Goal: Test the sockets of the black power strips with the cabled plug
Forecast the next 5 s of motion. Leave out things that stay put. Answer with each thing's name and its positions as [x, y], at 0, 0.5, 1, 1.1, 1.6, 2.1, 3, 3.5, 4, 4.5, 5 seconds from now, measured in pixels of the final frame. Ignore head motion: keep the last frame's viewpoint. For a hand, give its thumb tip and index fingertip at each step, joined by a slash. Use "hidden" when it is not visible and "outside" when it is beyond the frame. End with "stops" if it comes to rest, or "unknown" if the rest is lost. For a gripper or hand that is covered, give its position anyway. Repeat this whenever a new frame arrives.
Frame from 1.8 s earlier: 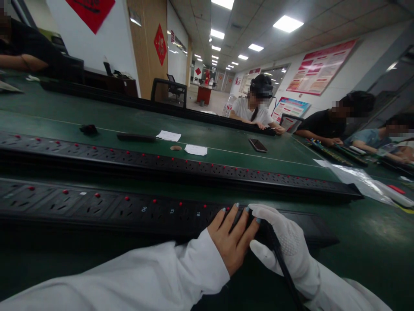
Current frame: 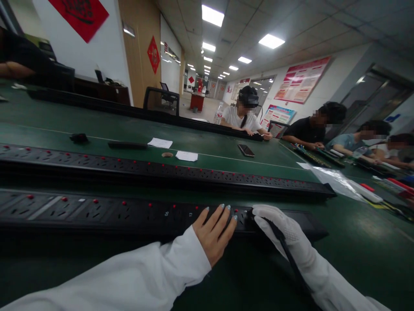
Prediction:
black plug with cable: [264, 223] [262, 216] [249, 219] [246, 218] stops
right hand: [262, 221]/[257, 210] [249, 213]/[242, 201] [242, 216]/[235, 205] [237, 220]/[233, 207] [243, 218]/[238, 203] [238, 221]/[238, 206] [235, 222]/[235, 207] [238, 218]/[235, 204] [240, 219]/[237, 204] stops

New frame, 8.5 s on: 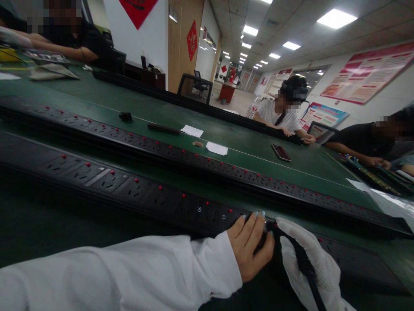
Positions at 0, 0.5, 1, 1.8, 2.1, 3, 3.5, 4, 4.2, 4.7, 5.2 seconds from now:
black plug with cable: [288, 239] [288, 239] [287, 239] [287, 238] [287, 238] [287, 239] [287, 239] [339, 233] [278, 232] [264, 230] [263, 230]
left hand: [266, 247]/[272, 235] [265, 247]/[274, 231] [261, 248]/[267, 227] [256, 246]/[281, 228] [256, 245]/[281, 229] [250, 235]/[250, 213] [251, 237]/[244, 211] [247, 238]/[239, 212] stops
right hand: [283, 241]/[283, 223] [283, 242]/[283, 224] [282, 241]/[282, 224] [284, 242]/[281, 222] [284, 241]/[281, 223] [284, 241]/[283, 224] [283, 240]/[281, 223] [321, 239]/[317, 207] [274, 236]/[270, 212] [262, 235]/[260, 212] [261, 235]/[260, 212]

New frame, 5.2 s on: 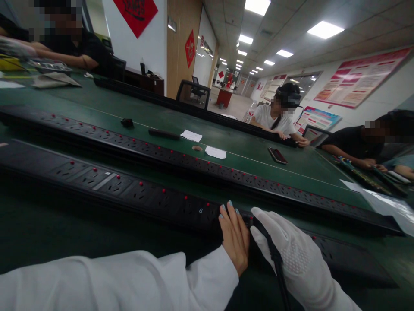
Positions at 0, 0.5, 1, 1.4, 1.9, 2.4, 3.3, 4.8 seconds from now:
black plug with cable: [260, 228] [260, 228] [265, 225] [273, 220] [271, 219] [267, 221] [259, 232] [257, 231]
right hand: [258, 233]/[257, 212] [258, 232]/[256, 211] [262, 228]/[258, 208] [271, 222]/[261, 204] [264, 220]/[258, 201] [260, 222]/[256, 201] [254, 237]/[255, 216] [254, 239]/[254, 216]

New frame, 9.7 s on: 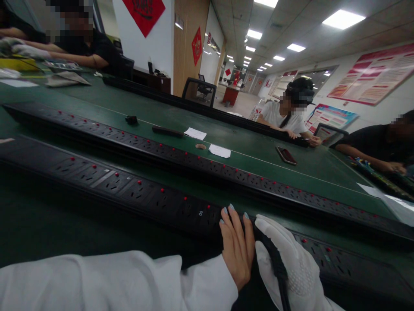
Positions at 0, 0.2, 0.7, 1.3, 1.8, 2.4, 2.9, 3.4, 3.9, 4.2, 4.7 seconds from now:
black plug with cable: [263, 239] [263, 238] [264, 238] [263, 238] [262, 239] [266, 249] [298, 260] [311, 260] [365, 253] [290, 248] [279, 241]
black power strip with numbered sockets: [200, 217] [200, 217] [200, 217] [200, 217] [200, 217] [200, 217] [225, 231] [232, 233] stops
left hand: [247, 242]/[246, 216] [247, 242]/[246, 216] [247, 241]/[247, 215] [247, 242]/[247, 216] [248, 242]/[247, 216] [253, 250]/[246, 218] [264, 271]/[264, 231] [261, 262]/[268, 241] [260, 260]/[261, 236] stops
right hand: [260, 248]/[260, 223] [259, 248]/[259, 222] [259, 248]/[260, 222] [259, 248]/[259, 222] [259, 247]/[259, 222] [256, 236]/[258, 236] [285, 247]/[282, 242] [298, 249]/[294, 241] [351, 236]/[327, 227] [282, 235]/[272, 230] [273, 236]/[261, 217]

